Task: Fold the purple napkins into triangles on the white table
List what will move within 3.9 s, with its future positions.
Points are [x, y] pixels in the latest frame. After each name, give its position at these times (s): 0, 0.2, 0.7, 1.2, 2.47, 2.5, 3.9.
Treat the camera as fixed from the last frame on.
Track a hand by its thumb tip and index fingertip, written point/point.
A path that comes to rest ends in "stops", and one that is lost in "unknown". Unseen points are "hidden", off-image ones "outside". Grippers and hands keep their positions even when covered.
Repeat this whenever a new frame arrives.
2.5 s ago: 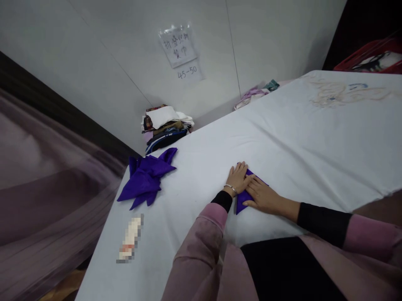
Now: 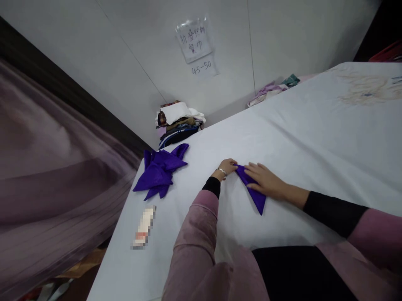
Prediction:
left hand: [237, 168]/[237, 164] [237, 167]/[236, 163] [229, 162]/[231, 161] [234, 163]/[232, 167] [256, 168]/[252, 160] stops
right hand: [250, 180]/[245, 169] [247, 206]/[238, 186] [253, 221]/[239, 200] [253, 221]/[239, 202] [253, 225]/[239, 203] [254, 226]/[239, 204] [263, 172]/[268, 175]

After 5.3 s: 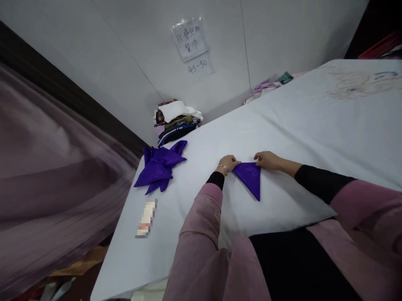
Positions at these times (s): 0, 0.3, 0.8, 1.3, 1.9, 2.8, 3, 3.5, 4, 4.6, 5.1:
purple triangular napkin: [251, 176] [254, 167] [251, 167] [251, 166] [249, 166] [250, 166] [251, 166] [251, 166] [251, 166] stops
left hand: [241, 161]/[236, 163] [238, 163]/[234, 168] [239, 162]/[234, 168] [236, 165]/[234, 168] [232, 172]/[231, 172] [248, 156]/[246, 149] [250, 161]/[245, 152] stops
right hand: [256, 163]/[253, 160] [249, 151]/[244, 148] [250, 183]/[243, 167] [256, 177]/[248, 170] [258, 177]/[248, 170] [259, 176]/[249, 170] [258, 177]/[248, 170] [250, 174]/[245, 156] [243, 175]/[243, 155] [283, 174]/[275, 162] [281, 169]/[276, 170]

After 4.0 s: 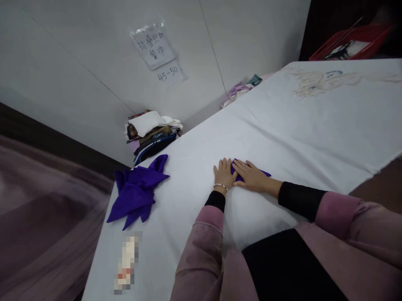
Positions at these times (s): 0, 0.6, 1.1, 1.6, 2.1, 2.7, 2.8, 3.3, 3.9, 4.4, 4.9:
right hand: [233, 185]/[229, 163] [272, 177]/[262, 165] [269, 172]/[265, 173] [263, 176]/[255, 163] [250, 191]/[245, 169] [272, 183]/[264, 164] [263, 176]/[258, 158] [260, 181]/[250, 168] [265, 173]/[258, 172] [270, 174]/[264, 173] [233, 188]/[228, 167]

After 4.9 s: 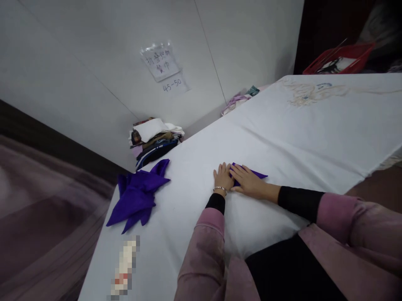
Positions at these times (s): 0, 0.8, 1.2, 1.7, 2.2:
purple triangular napkin: [242, 174] [234, 176] [233, 180] [232, 179] [236, 176]
left hand: [234, 173]/[230, 164] [236, 173]/[229, 164] [227, 173]/[220, 166] [214, 180]/[208, 173] [237, 175]/[230, 165]

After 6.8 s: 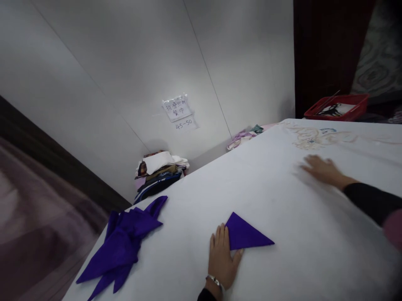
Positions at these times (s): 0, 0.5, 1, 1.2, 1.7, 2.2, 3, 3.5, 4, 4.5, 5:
purple triangular napkin: [242, 235] [242, 235] [242, 235] [236, 236] [242, 232] [240, 231] [244, 231] [246, 236] [249, 238] [256, 230] [271, 199]
left hand: [237, 248]/[229, 225] [237, 255]/[227, 229] [241, 249]/[229, 226] [241, 249]/[229, 226] [244, 246]/[229, 225] [240, 245]/[227, 224] [229, 233]/[231, 227] [238, 240]/[232, 237] [241, 242]/[235, 231] [243, 240]/[239, 220] [248, 215]/[244, 201]
right hand: [307, 164]/[307, 161] [273, 163]/[273, 159] [307, 178]/[305, 174] [234, 250]/[227, 223] [277, 245]/[268, 223] [243, 228]/[243, 219] [249, 235]/[243, 227] [255, 238]/[249, 230] [258, 236]/[252, 229] [266, 230]/[256, 222] [280, 200]/[267, 193]

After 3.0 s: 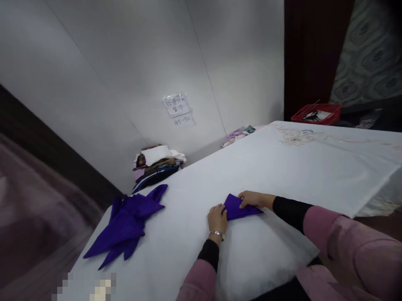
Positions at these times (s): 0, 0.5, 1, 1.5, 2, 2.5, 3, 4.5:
purple triangular napkin: [237, 208] [239, 212] [241, 212] [247, 205] [259, 183] [264, 157] hidden [256, 150]
left hand: [224, 211]/[226, 207] [232, 216]/[227, 215] [234, 216]/[230, 209] [236, 214]/[233, 201] [240, 198]/[237, 187] [240, 199]/[245, 193] [240, 204]/[244, 197] [239, 204]/[242, 199]
right hand: [241, 210]/[237, 205] [246, 211]/[241, 207] [248, 209]/[243, 205] [255, 203]/[247, 200] [266, 182]/[256, 179] [268, 156]/[262, 155] unknown

